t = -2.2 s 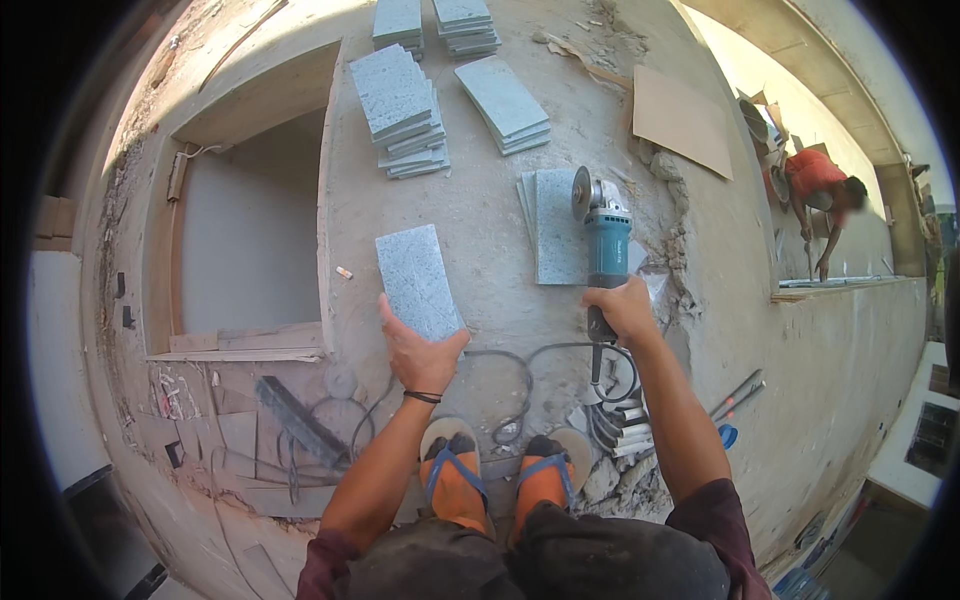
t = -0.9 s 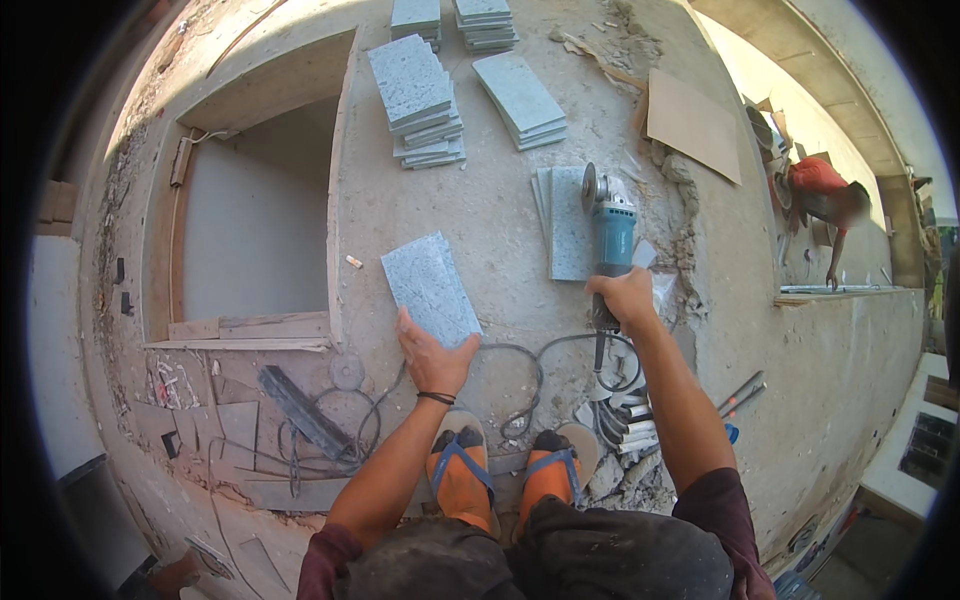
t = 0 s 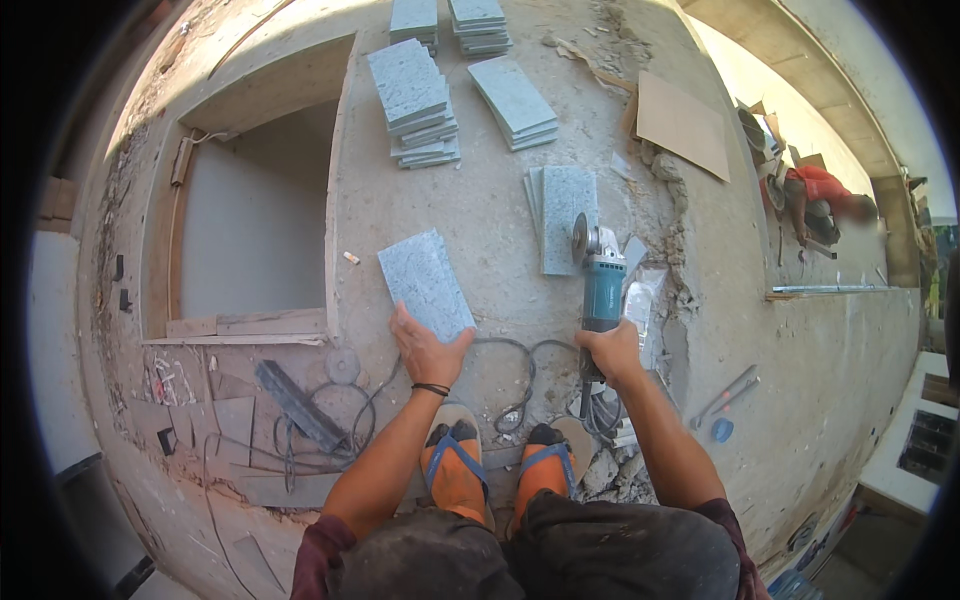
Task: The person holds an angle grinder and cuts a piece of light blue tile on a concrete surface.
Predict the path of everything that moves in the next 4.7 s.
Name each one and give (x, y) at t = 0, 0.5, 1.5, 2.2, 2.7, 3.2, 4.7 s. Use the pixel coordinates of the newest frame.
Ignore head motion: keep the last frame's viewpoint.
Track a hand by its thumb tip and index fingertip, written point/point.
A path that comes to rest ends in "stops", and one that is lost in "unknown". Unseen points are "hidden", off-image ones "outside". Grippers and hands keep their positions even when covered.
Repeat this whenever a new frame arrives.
teal angle grinder: (602, 288) (601, 258) (607, 221) (601, 218) (600, 222) (618, 249) (642, 225)
left hand: (466, 330)/(397, 303) (465, 331)/(395, 303) (466, 334)/(388, 306) (464, 334)/(385, 307) (464, 335)/(386, 309) (464, 334)/(385, 305) (573, 297)/(509, 232)
right hand: (578, 336)/(588, 335) (577, 309)/(588, 311) (614, 272)/(623, 263) (609, 269)/(619, 261) (608, 271)/(617, 261) (628, 299)/(635, 283) (624, 276)/(632, 267)

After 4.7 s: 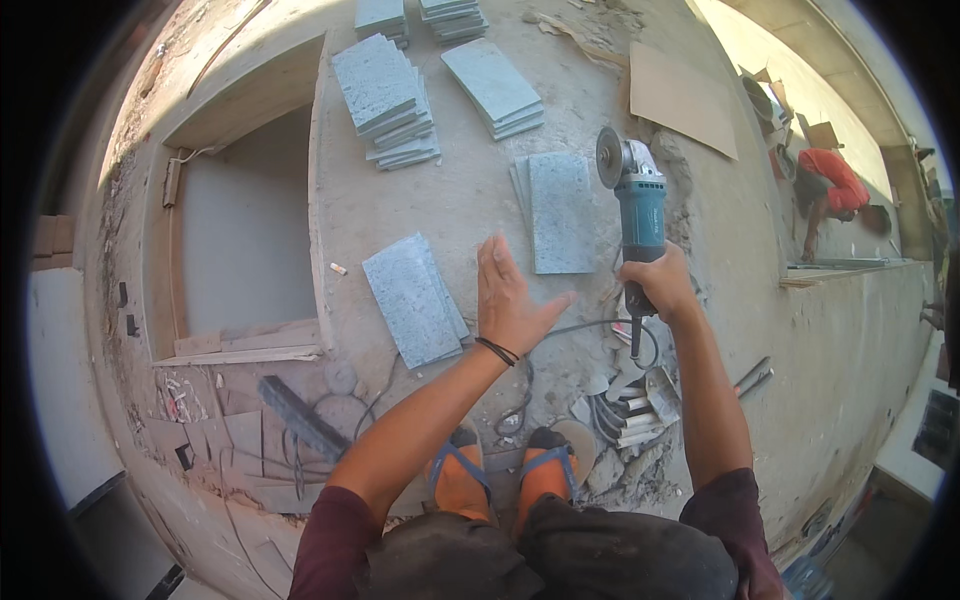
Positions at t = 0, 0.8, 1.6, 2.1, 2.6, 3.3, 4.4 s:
teal angle grinder: (641, 213) (650, 254) (598, 226) (594, 225) (596, 243) (592, 271) (586, 293)
light blue tile: (562, 213) (497, 227) (410, 297) stops
left hand: (569, 296)/(495, 231) (526, 283)/(462, 225) (458, 339)/(386, 310) stops
right hand: (623, 270)/(632, 259) (625, 308)/(634, 303) (569, 274)/(579, 280) (566, 272)/(579, 276) (572, 290)/(582, 294) (565, 321)/(574, 324) (557, 343)/(567, 342)

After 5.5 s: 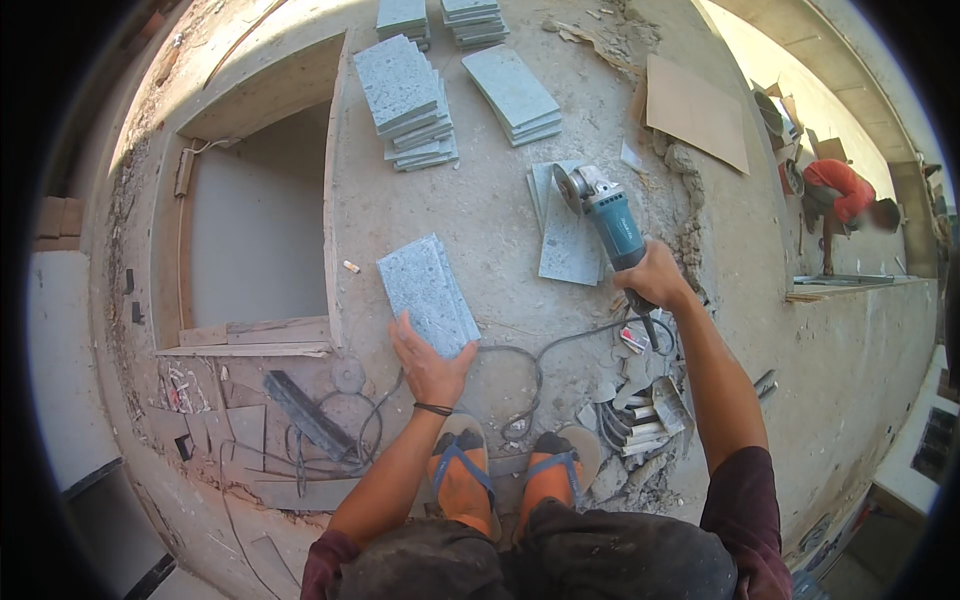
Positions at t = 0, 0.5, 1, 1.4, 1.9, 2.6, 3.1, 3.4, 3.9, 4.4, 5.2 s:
teal angle grinder: (615, 225) (623, 240) (639, 273) (622, 242) (659, 237) (637, 252) (614, 234) (613, 232) (612, 237) (613, 277) (613, 234)
light blue tile: (570, 228) (570, 228) (570, 228) (570, 228) (570, 228) (492, 256) (426, 294) stops
left hand: (469, 344)/(402, 311) (469, 345)/(402, 315) (472, 341)/(402, 314) (472, 334)/(404, 308) (550, 266)/(523, 256) (477, 305)/(476, 311) (423, 337)/(422, 344) (422, 337)/(422, 343) (423, 342)/(415, 354) (429, 342)/(411, 351) (452, 360)/(416, 311)
right hand: (618, 280)/(630, 267) (626, 293)/(635, 276) (643, 325)/(652, 310) (627, 293)/(639, 282) (637, 293)/(645, 283) (615, 305)/(622, 301) (594, 283)/(603, 283) (593, 281)/(603, 283) (592, 284)/(602, 288) (591, 325)/(600, 328) (591, 283)/(602, 286)

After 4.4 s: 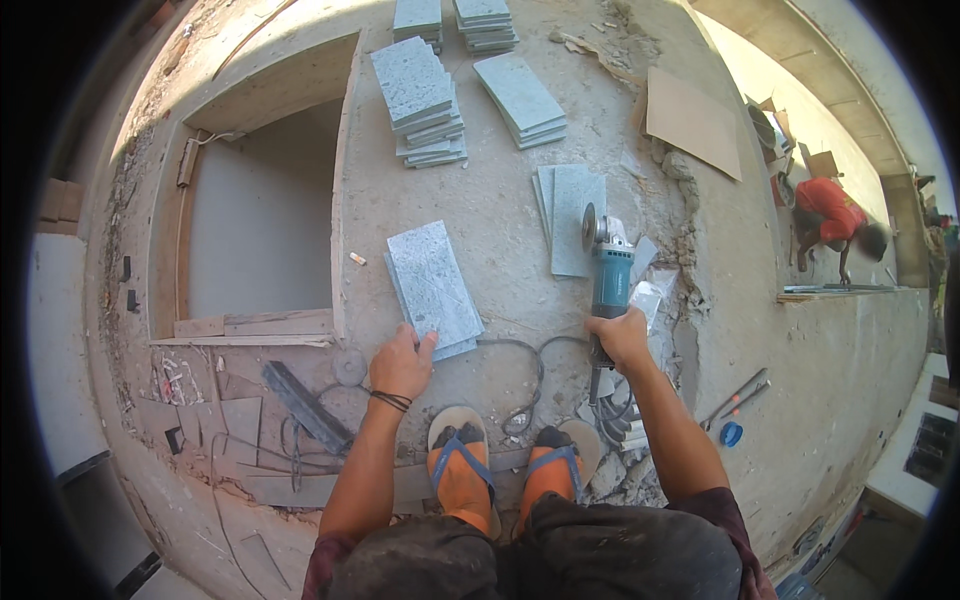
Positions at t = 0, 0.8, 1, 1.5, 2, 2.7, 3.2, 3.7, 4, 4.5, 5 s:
teal angle grinder: (612, 276) (612, 235) (616, 223) (623, 217) (615, 218) (639, 263) (625, 244) (643, 229) (676, 262) (638, 245) (603, 231)
light blue tile: (576, 219) (576, 219) (576, 219) (576, 219) (576, 219) (576, 219) (576, 219) (576, 219) (576, 219) (499, 235) (407, 300)
left hand: (431, 335)/(413, 345) (453, 354)/(420, 304) (453, 356)/(418, 305) (453, 355)/(419, 304) (451, 356)/(419, 306) (450, 355)/(418, 303) (450, 353)/(416, 302) (589, 276)/(540, 218) (601, 269)/(548, 215) (532, 292)/(460, 243) (446, 340)/(377, 318)
right hand: (590, 322)/(599, 325) (591, 281)/(600, 285) (596, 271)/(605, 271) (630, 273)/(638, 261) (623, 271)/(632, 258) (646, 310)/(650, 291) (635, 289)/(639, 271) (624, 279)/(629, 271) (650, 307)/(656, 299) (620, 296)/(626, 294) (595, 282)/(606, 280)

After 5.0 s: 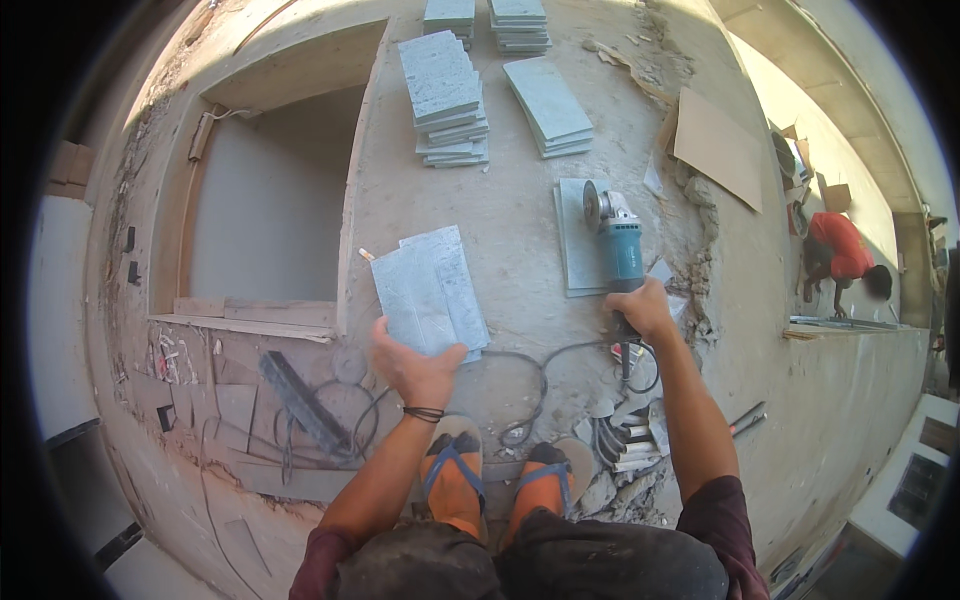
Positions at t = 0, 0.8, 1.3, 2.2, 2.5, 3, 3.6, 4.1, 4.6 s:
teal angle grinder: (621, 250) (627, 244) (629, 276) (628, 254) (628, 230) (631, 236) (628, 238) (649, 270) (659, 281)
light blue tile: (415, 303) (427, 289) stops
left hand: (452, 347)/(383, 318) (468, 333)/(397, 306) (473, 330)/(403, 304) (480, 332)/(419, 277) (480, 333)/(420, 279) unknown
right hand: (608, 302)/(618, 299) (612, 298)/(624, 293) (615, 323)/(626, 321) (611, 305)/(622, 304) (619, 283)/(628, 275) (642, 288)/(651, 275) (638, 287)/(641, 270) (661, 317)/(663, 293) (667, 325)/(674, 307)

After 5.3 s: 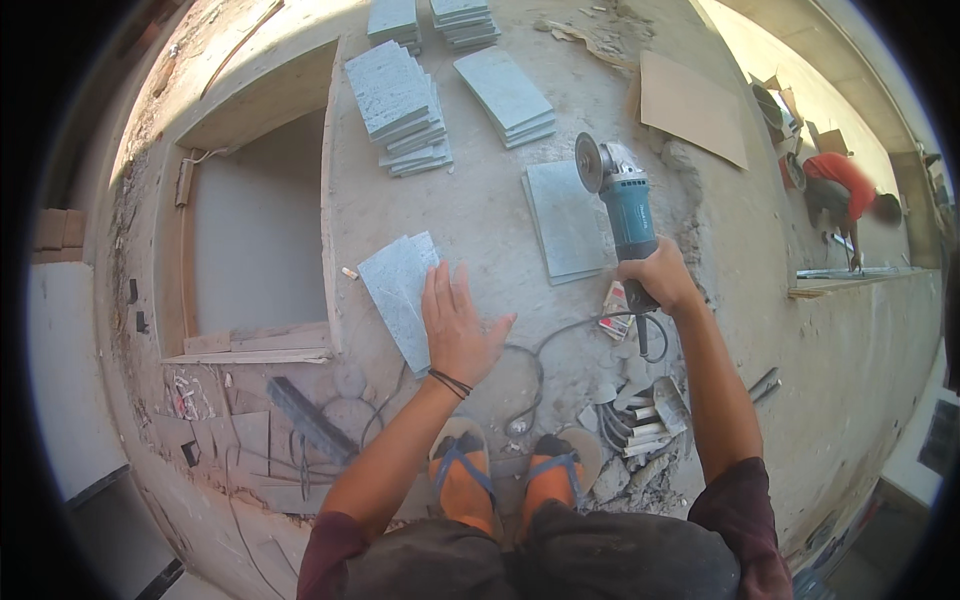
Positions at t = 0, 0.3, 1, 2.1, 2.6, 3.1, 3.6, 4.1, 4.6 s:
teal angle grinder: (627, 213) (682, 267) (659, 268) (600, 231) (607, 264) (610, 286) (596, 216) (605, 219) (596, 218)
light blue tile: (566, 217) (563, 216) (479, 237) (409, 300) stops
left hand: (512, 321)/(456, 263) (596, 268)/(535, 211) (517, 293)/(445, 243) (457, 340)/(390, 314) stops
right hand: (620, 270)/(627, 260) (654, 319)/(661, 311) (638, 324)/(644, 313) (591, 284)/(606, 280) (598, 314)/(608, 310) (602, 334)/(610, 329) (590, 267)/(600, 268) (626, 270)/(633, 254) (619, 265)/(627, 250)

